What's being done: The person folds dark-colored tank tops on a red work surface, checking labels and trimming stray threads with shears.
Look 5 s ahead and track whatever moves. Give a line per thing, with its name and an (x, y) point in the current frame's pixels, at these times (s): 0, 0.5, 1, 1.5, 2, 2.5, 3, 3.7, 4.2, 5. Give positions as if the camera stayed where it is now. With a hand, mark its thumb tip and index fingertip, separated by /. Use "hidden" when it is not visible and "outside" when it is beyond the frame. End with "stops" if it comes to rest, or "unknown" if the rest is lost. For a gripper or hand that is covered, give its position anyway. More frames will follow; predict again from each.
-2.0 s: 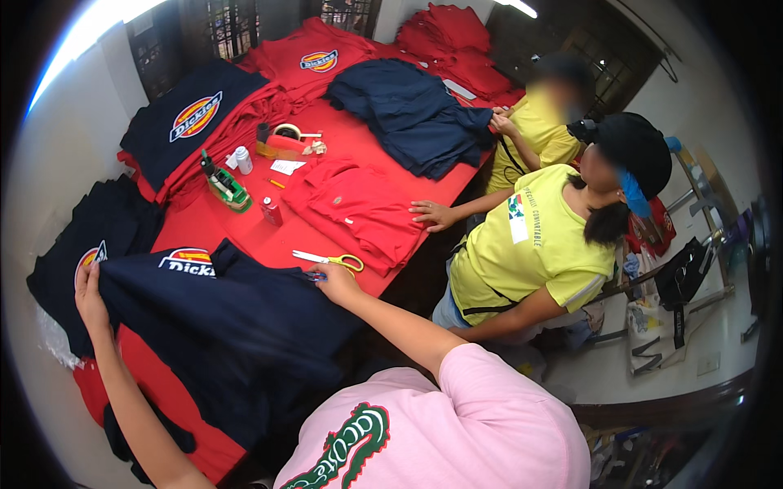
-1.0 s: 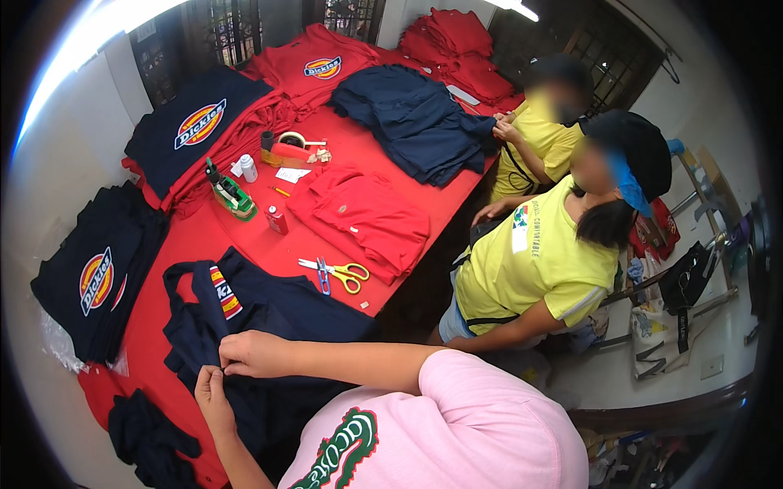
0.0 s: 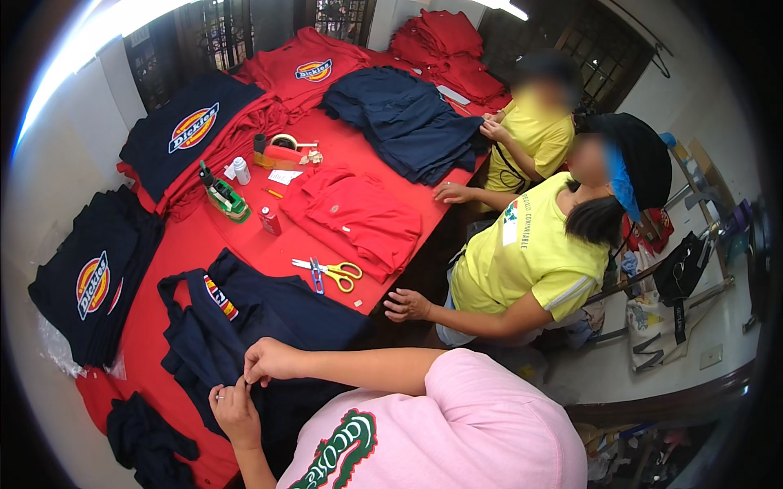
navy Dickies tank top: (239, 328) (219, 338) (234, 348) (233, 354) (229, 347) (235, 337) (224, 341) (57, 331) hidden (203, 368)
left hand: (246, 385)/(241, 378) (128, 347)/(130, 334) (285, 411)/(267, 397) (254, 419)/(253, 414) (251, 382)/(241, 376) (214, 415)/(204, 403) (195, 402)/(198, 396) unknown
right hand: (248, 379)/(249, 378) (288, 371)/(275, 367) (340, 330)/(330, 318) (296, 326)/(293, 324) (302, 369)/(293, 359) (325, 302)/(323, 284) (302, 282)/(297, 275) outside unknown

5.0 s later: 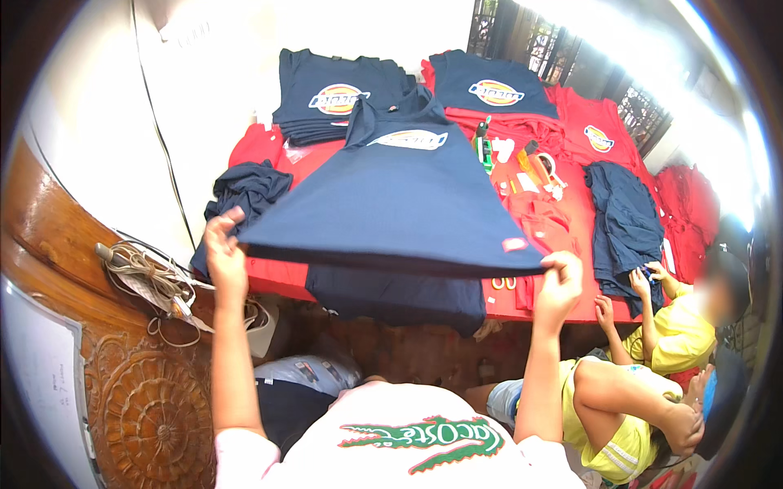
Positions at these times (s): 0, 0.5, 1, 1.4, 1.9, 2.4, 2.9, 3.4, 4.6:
navy Dickies tank top: (398, 196) (393, 246) (389, 254) (392, 245) stops
small blue thread snips: (488, 257) (488, 257) (488, 257) (488, 257) (484, 250) (470, 288) (455, 310) (466, 297) (453, 319)
left hand: (237, 239)/(233, 225) (294, 322)/(288, 316) (280, 320)/(295, 314) (430, 320)/(433, 320) (423, 316)/(421, 306) (429, 315)/(423, 301) (432, 314)/(430, 304) (429, 311)/(425, 299) (431, 311)/(430, 305)
right hand: (551, 266)/(547, 264) (481, 341)/(480, 339) (461, 361)/(464, 355) (464, 351)/(461, 341) (479, 260)/(488, 254) (474, 297)/(467, 286) (450, 319)/(451, 309) (458, 307)/(464, 295) (443, 325)/(445, 325)

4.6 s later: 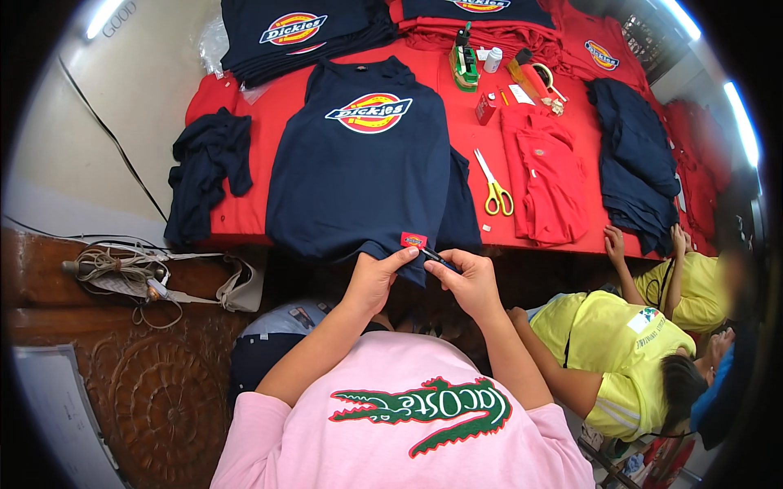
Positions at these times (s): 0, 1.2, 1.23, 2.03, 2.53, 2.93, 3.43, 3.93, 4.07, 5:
navy Dickies tank top: (361, 169) (372, 165) (372, 165) (369, 163) (370, 145) (362, 197) (356, 289) (438, 320) (428, 295) (382, 242)
small blue thread snips: (438, 259) (481, 232) (489, 217) (471, 149) stops
left hand: (412, 249)/(412, 241) (354, 286)/(354, 286) (350, 270)/(349, 271) (314, 123)/(314, 118) (274, 110)/(269, 106) (249, 170)/(243, 161) (172, 268)/(163, 237) (263, 320)/(261, 299) (237, 274)/(226, 256) (175, 265)/(161, 259)
right hand: (428, 265)/(431, 263) (476, 240)/(485, 233) (480, 228)/(489, 223) (415, 110)/(426, 107) (448, 87)/(450, 89) (496, 169)/(492, 150) (546, 327)/(549, 307) (588, 333)/(602, 312) (593, 311)/(606, 293) (624, 284)/(638, 275)

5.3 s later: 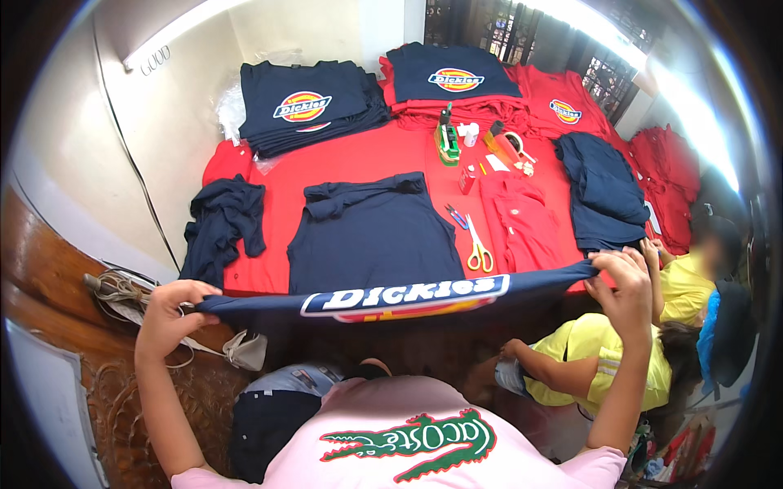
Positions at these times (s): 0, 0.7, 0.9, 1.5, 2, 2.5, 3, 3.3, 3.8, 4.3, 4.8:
navy Dickies tank top: (404, 306) (374, 116) (368, 161) (373, 241) (370, 231) (374, 233) (374, 236) (373, 238) (373, 241) (375, 243) (372, 233)
left hand: (212, 321)/(201, 310) (224, 132)/(231, 128) (250, 197)/(257, 190) (297, 257)/(293, 252) (323, 204)/(329, 211) (313, 178)/(328, 185) (310, 185)/(321, 188) (288, 255)/(289, 249) (283, 275)/(277, 278) (285, 287)/(281, 284) (317, 232)/(317, 232)
right hand: (595, 277)/(598, 268) (538, 112)/(531, 103) (491, 182)/(492, 172) (456, 244)/(460, 235) (427, 189)/(423, 199) (436, 176)/(422, 183) (435, 180)/(426, 189) (458, 240)/(459, 242) (460, 274)/(471, 274) (472, 286)/(473, 281) (455, 213)/(458, 211)

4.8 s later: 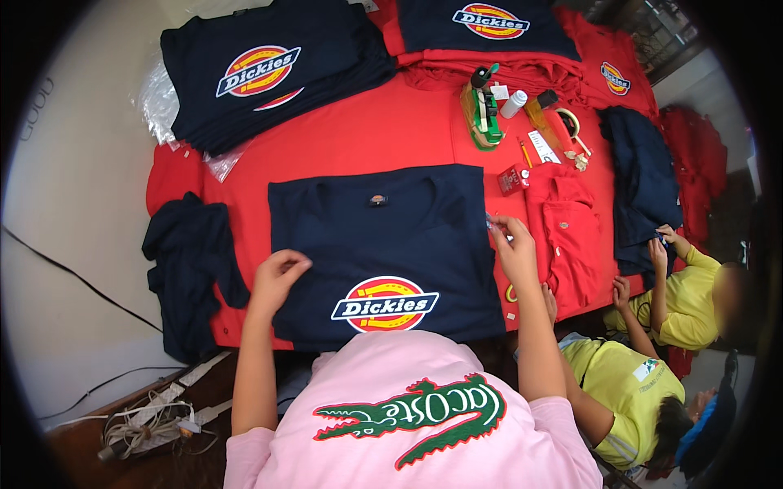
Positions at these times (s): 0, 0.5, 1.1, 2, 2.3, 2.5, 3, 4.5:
left hand: (309, 267)/(307, 263) (437, 194)/(436, 180) (431, 184)/(425, 178) (336, 192)/(319, 164) (267, 195)/(270, 193) (292, 192)/(289, 193) (286, 193)/(278, 191) (342, 309)/(319, 279)
right hand: (492, 230)/(494, 224) (461, 191)/(461, 192) (453, 186)/(464, 181) (432, 181)/(441, 155) (405, 156)/(408, 146) (325, 184)/(336, 200) (322, 180)/(329, 189) (450, 306)/(460, 277)

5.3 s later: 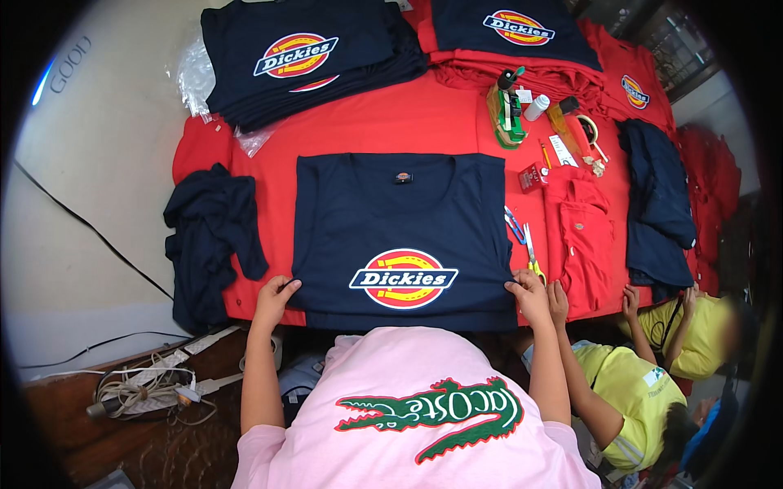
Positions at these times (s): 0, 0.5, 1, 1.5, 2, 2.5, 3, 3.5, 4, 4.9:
left hand: (300, 284)/(294, 287) (300, 287)/(292, 293) (304, 283)/(294, 278) (368, 212)/(350, 180) (357, 177)/(338, 151) (356, 274)/(339, 239) (339, 287)/(316, 258) (365, 195)/(344, 167) (396, 275)/(391, 240) (294, 298)/(289, 283)
right hand: (506, 286)/(512, 285) (506, 297)/(514, 287) (519, 287)/(520, 270) (456, 212)/(464, 184) (457, 175)/(472, 152) (460, 303)/(480, 269) (487, 291)/(499, 266) (465, 279)/(479, 248) (434, 297)/(435, 263) (477, 296)/(490, 298)

